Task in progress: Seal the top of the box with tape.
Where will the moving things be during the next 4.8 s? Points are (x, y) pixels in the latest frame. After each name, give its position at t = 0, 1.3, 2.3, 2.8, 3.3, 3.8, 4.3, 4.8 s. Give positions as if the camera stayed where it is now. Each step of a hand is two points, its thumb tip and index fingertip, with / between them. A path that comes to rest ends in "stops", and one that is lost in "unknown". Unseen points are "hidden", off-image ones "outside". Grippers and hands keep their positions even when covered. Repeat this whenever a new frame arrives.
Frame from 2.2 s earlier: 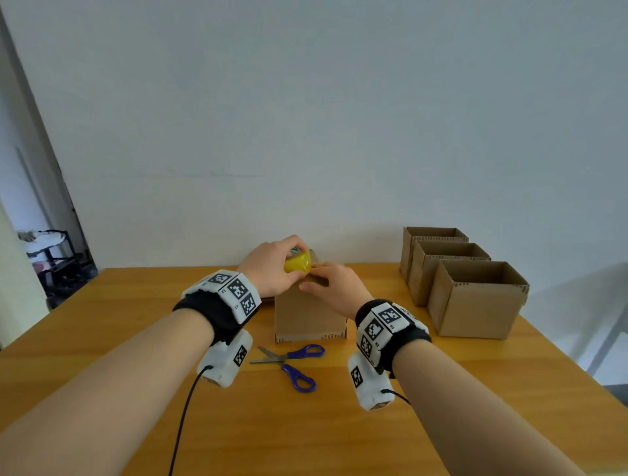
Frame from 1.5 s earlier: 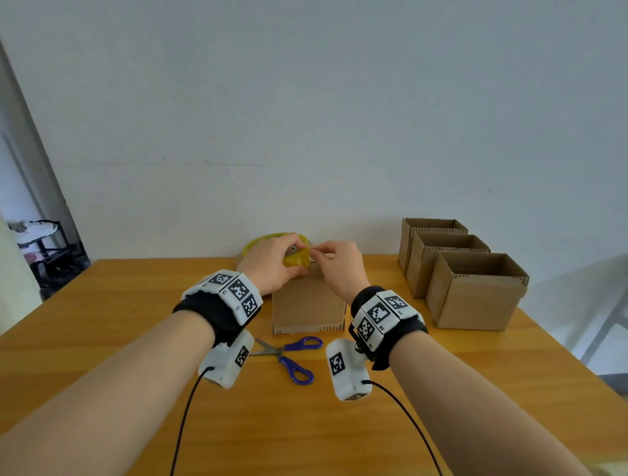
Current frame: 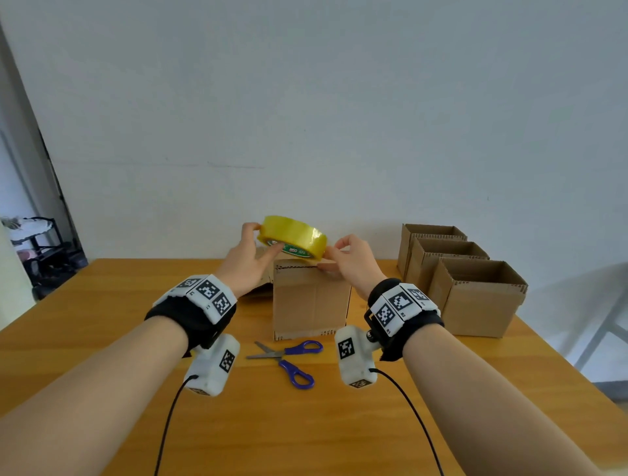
yellow tape roll: (293, 238) (305, 231) (307, 234) (313, 236) stops
left hand: (281, 241)/(265, 225) (290, 232)/(291, 237) (294, 225)/(286, 236) (301, 225)/(290, 238) (299, 242)/(287, 241) (304, 245)/(287, 240) (311, 241)/(297, 243) (299, 237)/(290, 235)
right hand: (319, 244)/(328, 247) (328, 249)/(335, 247) (359, 265)/(356, 264) (362, 273)/(358, 269) (349, 277)/(350, 279) (351, 282)/(340, 290) (321, 273)/(331, 245) (313, 297)/(327, 254)

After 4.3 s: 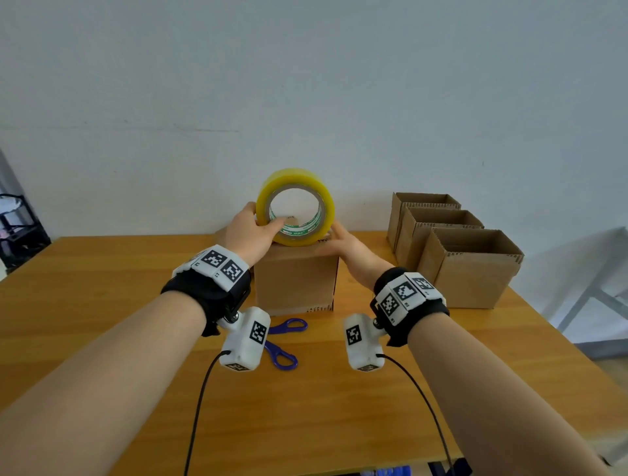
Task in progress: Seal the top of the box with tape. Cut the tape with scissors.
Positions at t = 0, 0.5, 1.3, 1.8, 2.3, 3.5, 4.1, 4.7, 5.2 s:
yellow tape roll: (295, 207) (298, 206) (228, 210) (218, 235) (220, 241) (211, 277) (210, 290) (218, 297) (217, 297)
left hand: (290, 212)/(276, 215) (278, 208)/(268, 206) (200, 196)/(196, 188) (191, 220)/(188, 213) (196, 232)/(191, 223) (206, 276)/(212, 243) (231, 251)/(229, 252) (248, 270)/(246, 258) (243, 267)/(238, 258)
right hand: (302, 247)/(315, 216) (295, 273)/(311, 227) (297, 272)/(316, 222) (297, 273)/(314, 222) (266, 273)/(288, 209) (247, 270)/(256, 227) (260, 273)/(268, 229) (264, 293)/(288, 225) (283, 329)/(296, 317)

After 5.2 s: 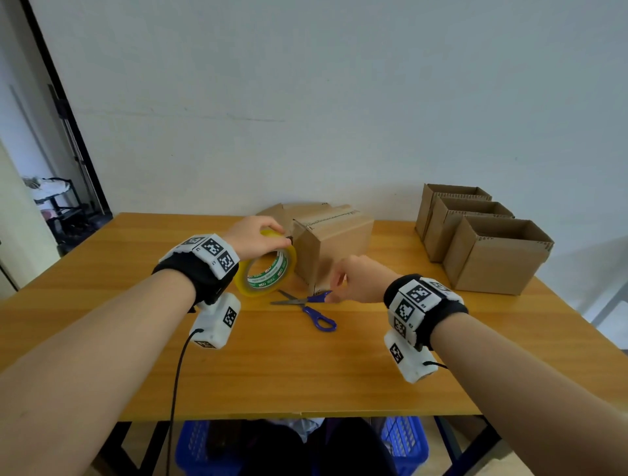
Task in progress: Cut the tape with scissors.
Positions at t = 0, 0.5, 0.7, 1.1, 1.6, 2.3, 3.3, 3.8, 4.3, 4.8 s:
yellow tape roll: (266, 266) (267, 265) (266, 262) (268, 265) (261, 262) (261, 259) (249, 250) (251, 261) (245, 286) (264, 285)
blue-handled scissors: (307, 306) (308, 307) (310, 306) (322, 298) (319, 273) (306, 256) (319, 253) (314, 261) (313, 266) (315, 269)
left hand: (291, 240)/(285, 233) (292, 242)/(285, 231) (291, 242)/(284, 230) (290, 245)/(284, 234) (284, 240)/(281, 229) (287, 237)/(279, 228) (269, 245)/(266, 229) (271, 250)/(263, 251) (272, 289)/(268, 266) (268, 235)/(304, 220)
right hand: (324, 297)/(335, 289) (319, 317)/(339, 310) (328, 311)/(337, 308) (333, 304)/(333, 308) (314, 269)/(323, 298) (297, 251)/(307, 276) (311, 259)/(319, 275) (306, 265)/(319, 280) (304, 275)/(324, 288) (304, 279)/(326, 288)

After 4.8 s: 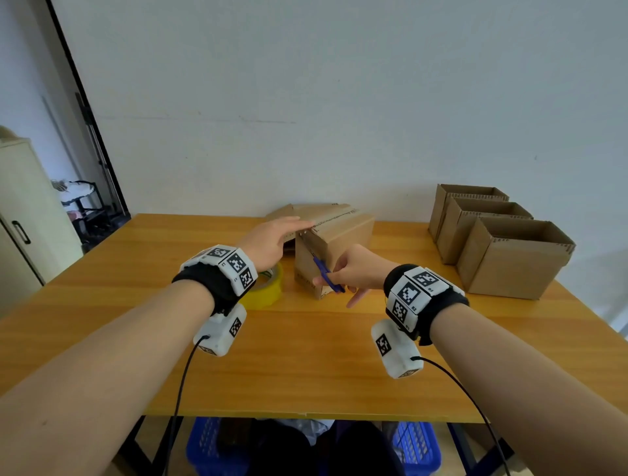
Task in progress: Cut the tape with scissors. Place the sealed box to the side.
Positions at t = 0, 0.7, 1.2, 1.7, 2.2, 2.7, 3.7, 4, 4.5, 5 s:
blue-handled scissors: (323, 270) (325, 304) stops
small cardboard box: (334, 247) (342, 247) (347, 247) (338, 248) (339, 249) (341, 249) (338, 250) (340, 250) (351, 242) (359, 238)
left hand: (277, 235)/(312, 220) (330, 247)/(317, 228) (321, 245)/(322, 217) (326, 236)/(315, 212) (323, 236)/(311, 214) (324, 234)/(312, 216) (333, 228)/(312, 207) (331, 221)/(298, 210) (323, 201)/(315, 217) (327, 219)/(330, 230)
right hand: (312, 280)/(334, 288) (335, 317)/(344, 304) (337, 308)/(335, 303) (338, 222)/(341, 211) (348, 224)/(366, 208) (345, 224)/(372, 217) (344, 223)/(374, 210) (349, 222)/(363, 234) (362, 221)/(372, 237) (390, 256)/(394, 219)

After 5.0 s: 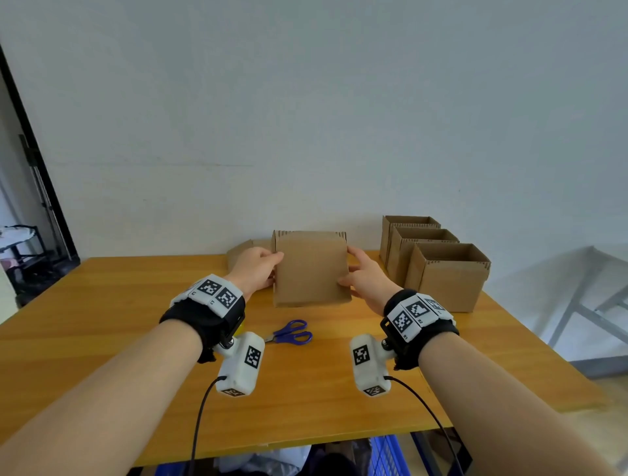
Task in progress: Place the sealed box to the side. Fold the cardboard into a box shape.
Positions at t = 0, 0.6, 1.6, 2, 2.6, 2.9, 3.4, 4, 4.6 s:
small cardboard box: (311, 268) (327, 270) (347, 242) (349, 238) stops
foldable cardboard box blank: (248, 249) (248, 249) (248, 249) (248, 249) (248, 249) (248, 249) (248, 249) (247, 201) (243, 192)
left hand: (282, 252)/(285, 262) (293, 238)/(297, 238) (320, 228)/(324, 226) (321, 228)/(322, 226) (288, 210)/(294, 208) (250, 220)/(256, 219) (228, 256)/(226, 257) (239, 268)/(229, 269) (254, 256)/(237, 245)
right hand: (341, 283)/(343, 249) (368, 248)/(360, 246) (365, 235)/(375, 221) (364, 236)/(379, 221) (352, 209)/(363, 196) (311, 218)/(317, 210) (291, 249)/(299, 241) (288, 252)/(306, 240) (309, 243)/(325, 220)

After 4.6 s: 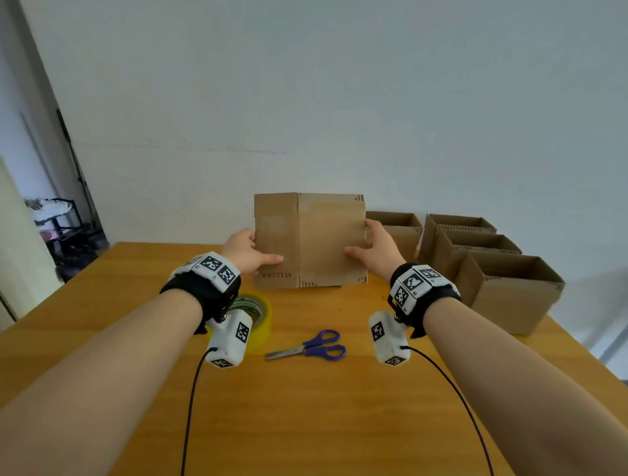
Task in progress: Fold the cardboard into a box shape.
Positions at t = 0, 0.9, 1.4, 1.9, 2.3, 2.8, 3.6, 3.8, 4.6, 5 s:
foldable cardboard box blank: (310, 240) (348, 280) (346, 287) (341, 287) (338, 290) (333, 290) (341, 275) (344, 281) (342, 284) (339, 283)
left hand: (285, 258)/(266, 244) (313, 297)/(291, 264) (312, 303)/(289, 274) (301, 301)/(299, 279) (294, 297)/(305, 282) (291, 245)/(292, 259) (301, 240)/(304, 248) (306, 245)/(302, 249) (308, 252)/(300, 251) (301, 257)/(291, 250)
right hand: (346, 247)/(364, 219) (384, 283)/(398, 264) (382, 288)/(395, 270) (371, 288)/(381, 271) (368, 288)/(372, 279) (379, 266)/(365, 269) (386, 256)/(373, 260) (389, 258)/(374, 267) (370, 272)/(374, 250) (377, 256)/(368, 251)

